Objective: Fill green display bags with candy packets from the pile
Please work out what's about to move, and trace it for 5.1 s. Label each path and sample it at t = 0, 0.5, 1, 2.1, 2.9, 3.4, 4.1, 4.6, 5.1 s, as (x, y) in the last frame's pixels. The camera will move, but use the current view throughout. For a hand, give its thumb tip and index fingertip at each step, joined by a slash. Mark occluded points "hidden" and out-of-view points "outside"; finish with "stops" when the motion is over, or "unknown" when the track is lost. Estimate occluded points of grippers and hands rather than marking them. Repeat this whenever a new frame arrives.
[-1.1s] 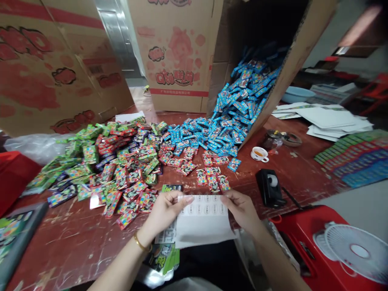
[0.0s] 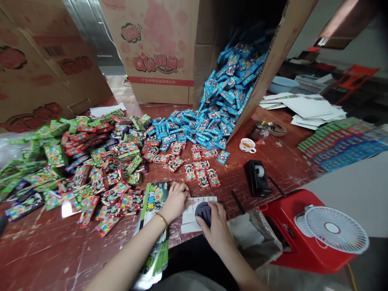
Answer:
green display bag: (155, 222) (155, 222) (155, 222) outside outside (101, 258) outside outside outside
left hand: (194, 198)/(190, 200) (193, 201)/(190, 201) (195, 203)/(192, 197) (134, 256)/(132, 238) (139, 262)/(126, 252) (67, 236)/(51, 218) (133, 274)/(102, 259) (122, 267)/(111, 265) (123, 253)/(134, 246)
right hand: (205, 213)/(209, 200) (216, 194)/(216, 196) (219, 189)/(222, 177) (142, 237)/(160, 191) (127, 254)/(134, 209) (136, 263)/(153, 211) (150, 252)/(166, 222) (147, 255)/(166, 220) (145, 237)/(159, 205)

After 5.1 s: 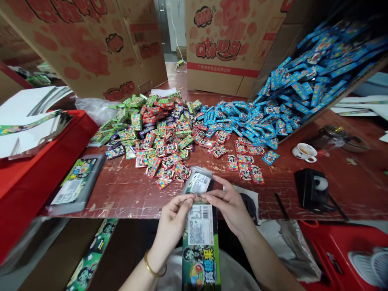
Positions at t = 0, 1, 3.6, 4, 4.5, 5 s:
green display bag: (199, 244) (206, 240) (196, 203) (197, 206) (215, 221) (198, 206)
left hand: (193, 200)/(197, 199) (201, 195)/(206, 200) (201, 215)/(188, 184) (195, 189)/(200, 178) (199, 212)/(183, 215) (200, 189)/(190, 205)
right hand: (210, 195)/(214, 177) (207, 196)/(208, 199) (194, 166)/(194, 169) (200, 181)/(203, 184) (236, 194)/(238, 199) (214, 188)/(211, 184)

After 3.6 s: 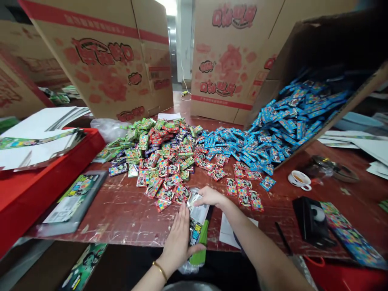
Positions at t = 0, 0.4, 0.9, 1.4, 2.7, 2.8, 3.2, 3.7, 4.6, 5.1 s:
green display bag: (197, 229) (198, 231) (217, 247) (200, 230) (198, 243) (203, 241) (202, 252) (144, 232) (165, 224) (166, 229)
green candy packet: hidden hidden hidden hidden hidden hidden hidden (185, 163) (196, 175) (183, 203)
left hand: (201, 243)/(190, 207) (197, 211)/(202, 201) (203, 235)/(186, 239) (203, 211)/(193, 228) (202, 239)/(205, 229) unknown
right hand: (196, 187)/(196, 191) (203, 203)/(205, 207) (237, 218)/(239, 224) (216, 211)/(213, 207) (199, 250)/(199, 239) (217, 245)/(213, 239) (211, 221)/(213, 243) (190, 159)/(193, 159) (194, 181)/(201, 164) (188, 196)/(185, 194)

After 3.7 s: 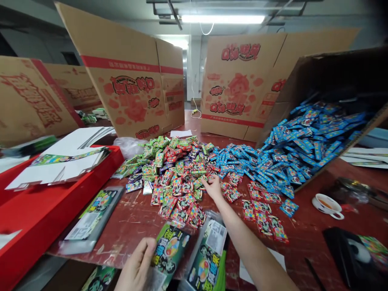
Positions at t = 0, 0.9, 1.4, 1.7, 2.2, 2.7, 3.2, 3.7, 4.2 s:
green display bag: (164, 259) (185, 251) (188, 258) (183, 258) (157, 246) (183, 255) (182, 258) (178, 254) (153, 257)
green candy packet: (201, 183) (216, 198) (203, 228) hidden hidden hidden hidden hidden hidden
red candy packet: hidden hidden hidden hidden (187, 187) (202, 205) (206, 216) (197, 210) hidden
left hand: (157, 246)/(158, 251) (185, 228)/(190, 228) (190, 232)/(196, 236) (189, 232)/(194, 236) (152, 227)/(156, 230) (186, 222)/(188, 235) (190, 226)/(191, 239) (183, 222)/(187, 230) (153, 227)/(154, 230)
right hand: (206, 180)/(209, 178) (215, 205)/(220, 186) (208, 221)/(205, 218) (198, 239)/(198, 234) (186, 189)/(193, 181) (208, 203)/(208, 192) (215, 221)/(208, 209) (206, 214)/(204, 210) unknown

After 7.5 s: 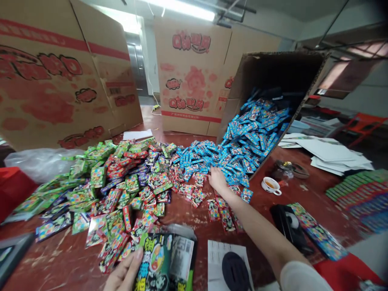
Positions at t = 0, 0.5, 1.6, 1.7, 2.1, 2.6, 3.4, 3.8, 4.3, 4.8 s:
green display bag: (150, 290) (159, 267) outside outside outside outside outside outside outside outside
blue candy packet: (212, 171) (207, 190) (170, 248) (170, 253) (154, 280) hidden hidden hidden hidden hidden
right hand: (204, 174)/(205, 172) (209, 188)/(209, 180) (177, 254)/(170, 236) (178, 258)/(169, 245) (158, 281)/(153, 276) outside/(162, 270) (164, 283)/(166, 279) (193, 272)/(190, 269) (234, 246)/(234, 246) (237, 245)/(233, 232)

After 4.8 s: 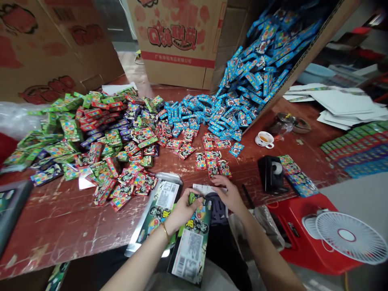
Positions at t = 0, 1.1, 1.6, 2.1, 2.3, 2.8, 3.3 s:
green display bag: (193, 238) (190, 237) (184, 222) (155, 262) (146, 270) outside outside
left hand: (202, 198)/(199, 196) (195, 186)/(200, 189) (182, 184)/(173, 173) (167, 252)/(158, 211) (155, 249)/(136, 219) (139, 234)/(131, 237) (135, 234)/(141, 227)
right hand: (215, 188)/(213, 178) (206, 188)/(208, 166) (202, 185)/(199, 173) (172, 209)/(179, 178) (175, 199)/(184, 181) (158, 228)/(165, 209) (149, 229)/(162, 203)

